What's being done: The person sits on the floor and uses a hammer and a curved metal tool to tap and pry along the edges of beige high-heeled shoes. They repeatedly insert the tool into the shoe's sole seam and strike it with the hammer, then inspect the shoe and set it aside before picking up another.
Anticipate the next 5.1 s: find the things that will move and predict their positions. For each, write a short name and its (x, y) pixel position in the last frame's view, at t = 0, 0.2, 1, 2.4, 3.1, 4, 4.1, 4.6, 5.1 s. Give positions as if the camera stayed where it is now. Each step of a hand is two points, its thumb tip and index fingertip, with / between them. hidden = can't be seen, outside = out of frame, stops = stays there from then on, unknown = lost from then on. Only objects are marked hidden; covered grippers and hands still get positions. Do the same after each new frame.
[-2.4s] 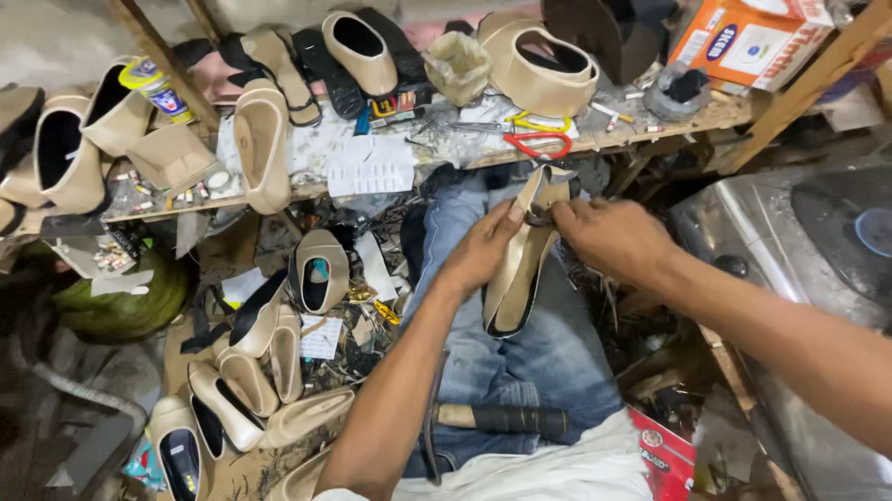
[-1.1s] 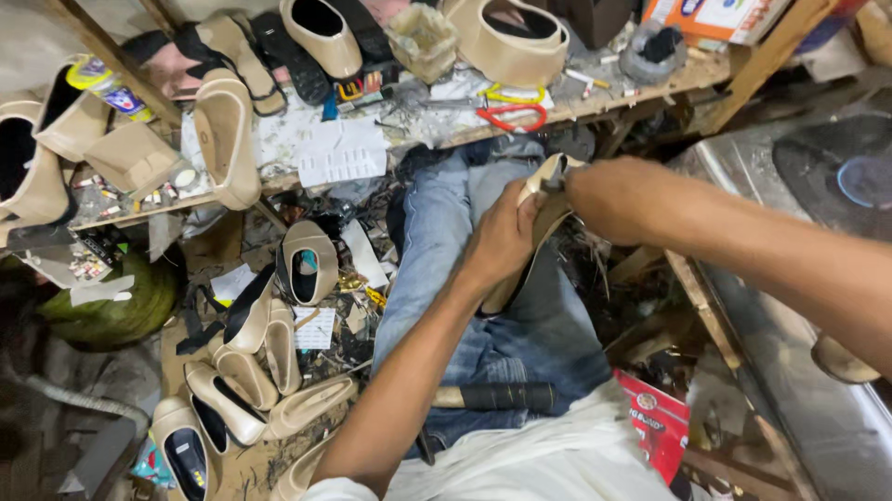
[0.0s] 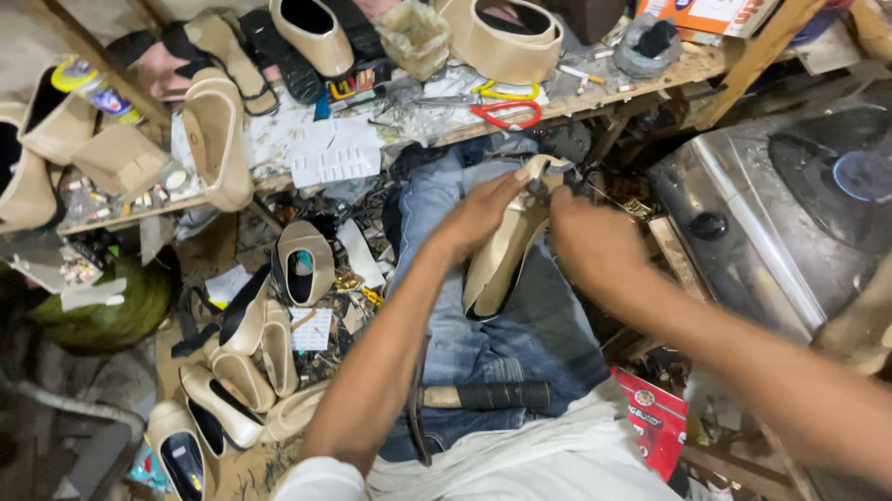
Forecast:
beige shoe on a last: (505, 248) (495, 244) (504, 248) (500, 256) (467, 218) (505, 234) (510, 230) (504, 227) (498, 235)
hammer with black wrapped handle: (467, 397) (467, 397) (467, 397) (467, 397) (467, 397) (566, 189) (576, 182) (585, 244) (546, 246)
metal lasting pincers: (545, 192) (525, 190) (544, 184) (558, 209) (524, 323) (527, 345) stops
left hand: (523, 174)/(538, 168) (502, 176)/(522, 176) (524, 173)/(540, 184) (529, 181)/(532, 177) (451, 132)/(459, 125) (489, 149)/(525, 155) (486, 151)/(523, 155) (468, 161)/(506, 163) (462, 155)/(495, 157)
right hand: (559, 218)/(563, 210) (549, 209)/(548, 195) (571, 213)/(575, 201) (547, 226)/(549, 225) (523, 334)/(525, 312) (558, 211)/(579, 219) (571, 203)/(580, 189) (547, 223)/(565, 207) (543, 257)/(562, 237)

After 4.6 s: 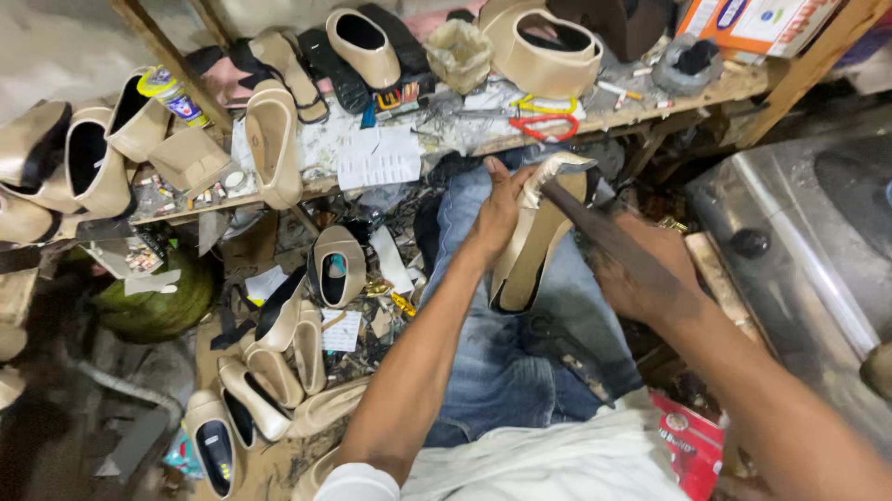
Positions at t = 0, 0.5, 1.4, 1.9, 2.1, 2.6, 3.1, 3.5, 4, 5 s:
beige shoe on a last: (537, 237) (530, 244) (522, 242) (534, 254) (536, 246) (487, 210) (496, 268) (490, 271) (450, 220) (444, 234)
hammer with black wrapped handle: (620, 250) (580, 254) (613, 282) (591, 221) (540, 349) (511, 407) stops
metal lasting pincers: (559, 345) (559, 345) (559, 345) (559, 345) hidden hidden hidden hidden (540, 343) (511, 245)
left hand: (504, 171)/(541, 175) (498, 165)/(530, 169) (487, 174)/(532, 179) (523, 196)/(533, 186) (532, 184)/(546, 188) (489, 209)/(485, 178) (559, 292)/(537, 252) (562, 294)/(538, 255) (424, 195)/(427, 178) (410, 190)/(437, 181)
right hand: (582, 230)/(600, 216) (575, 266)/(596, 246) (563, 272)/(569, 256) (588, 256)/(595, 240) (534, 369)/(548, 348) (522, 237)/(524, 221) (569, 286)/(566, 275) (588, 277)/(607, 250) (543, 353)/(541, 329) (487, 266)/(495, 249)

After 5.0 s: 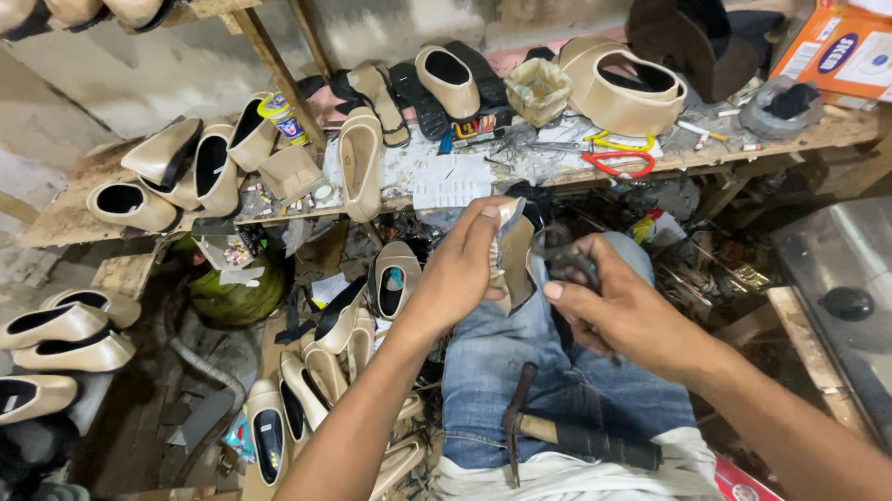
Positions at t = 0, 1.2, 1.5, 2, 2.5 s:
beige shoe on a last: (513, 257) (526, 264) (533, 269) (544, 264) (541, 270)
metal lasting pincers: (578, 276) (551, 233) (553, 238) (558, 239) (548, 244)
left hand: (486, 214)/(511, 208) (524, 218)/(523, 210) (526, 231)/(528, 222) (535, 224)/(544, 218) (537, 218)/(548, 220)
right hand: (552, 293)/(560, 278) (567, 264)/(566, 251) (555, 262)/(575, 271) (591, 268)/(582, 249) (580, 270)/(578, 253)

